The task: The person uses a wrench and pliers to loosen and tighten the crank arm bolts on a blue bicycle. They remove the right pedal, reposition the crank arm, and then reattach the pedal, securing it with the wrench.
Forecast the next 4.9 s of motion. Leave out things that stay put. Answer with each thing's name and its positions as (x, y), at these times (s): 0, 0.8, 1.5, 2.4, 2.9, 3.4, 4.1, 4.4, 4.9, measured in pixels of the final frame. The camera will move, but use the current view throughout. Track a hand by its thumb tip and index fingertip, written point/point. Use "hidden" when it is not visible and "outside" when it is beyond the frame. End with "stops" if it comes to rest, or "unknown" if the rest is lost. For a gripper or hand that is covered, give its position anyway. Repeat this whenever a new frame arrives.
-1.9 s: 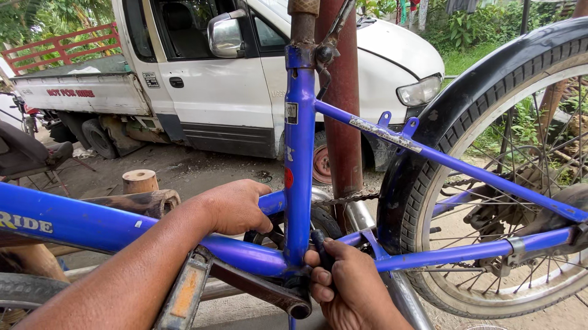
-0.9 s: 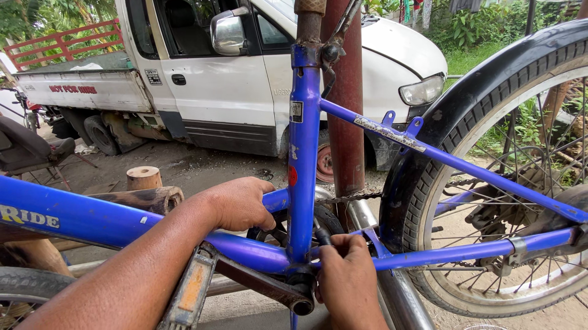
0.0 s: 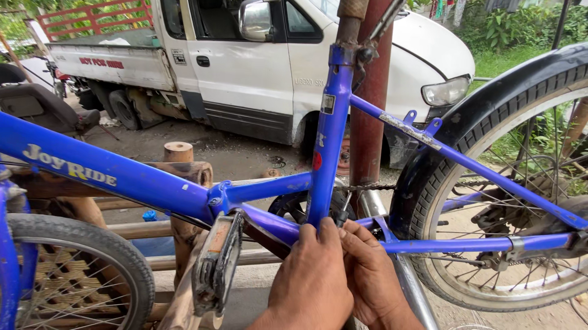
small black-handled tool: (341, 217) (271, 151) (261, 164) (246, 165) (332, 210) (340, 239) stops
crank arm with black pedal: (219, 259) (240, 268) (402, 252) (421, 284) (426, 276) (426, 283) (431, 288) stops
left hand: (335, 270)/(326, 236) (268, 169)/(256, 173) (256, 180)/(246, 185) (249, 181)/(238, 178) (334, 225)/(325, 231) (345, 254)/(329, 236) (343, 254)/(331, 229) (344, 256)/(332, 229) (344, 264)/(332, 235)
right hand: (342, 228)/(336, 230) (265, 245)/(274, 241) (337, 227)/(327, 241) (356, 240)/(341, 252) (369, 249)/(340, 231) (362, 245)/(337, 231) (350, 244)/(340, 232) stops

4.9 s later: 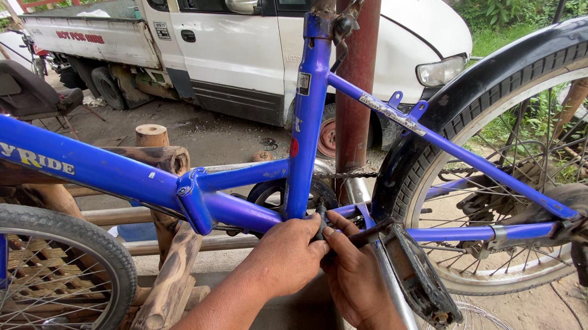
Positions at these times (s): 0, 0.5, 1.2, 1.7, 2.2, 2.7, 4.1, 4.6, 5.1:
small black-handled tool: (322, 221) (321, 219) (322, 218) (325, 213) stops
crank arm with black pedal: (414, 272) (413, 270) (413, 270) (413, 269) (404, 267) (408, 269) (405, 265) (402, 265) (406, 267)
left hand: (325, 247)/(314, 217) (323, 245)/(315, 216) (323, 243)/(315, 214) (331, 233)/(325, 239) (326, 237)/(316, 246) (324, 238)/(320, 250) (328, 221)/(315, 229) (327, 231)/(314, 232) (331, 228)/(312, 233)
right hand: (332, 227)/(324, 212) (332, 226)/(324, 211) (333, 223)/(325, 211) (344, 222)/(316, 217) (344, 224)/(319, 217) (346, 220)/(320, 216) (349, 223)/(323, 214) stops

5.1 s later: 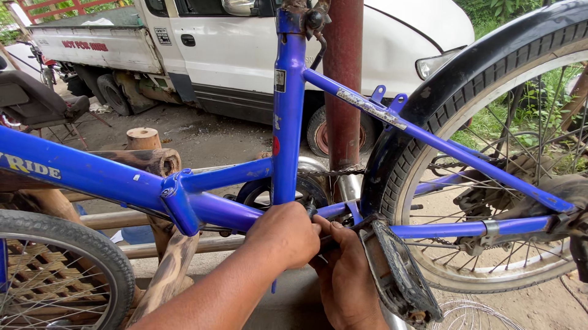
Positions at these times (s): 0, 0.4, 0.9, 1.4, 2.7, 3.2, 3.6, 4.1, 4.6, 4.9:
small black-handled tool: (311, 213) (311, 213) (305, 214) (306, 213) (308, 208) (308, 209) (315, 194) (309, 203) (304, 204) hidden
left hand: (320, 230)/(302, 235) (322, 223)/(303, 229) (316, 232)/(296, 239) (303, 229)/(296, 226) (303, 231)/(300, 226) (301, 235)/(298, 218) (298, 222)/(308, 190) (295, 229)/(295, 209) (299, 240)/(293, 215) (300, 236)/(292, 204)

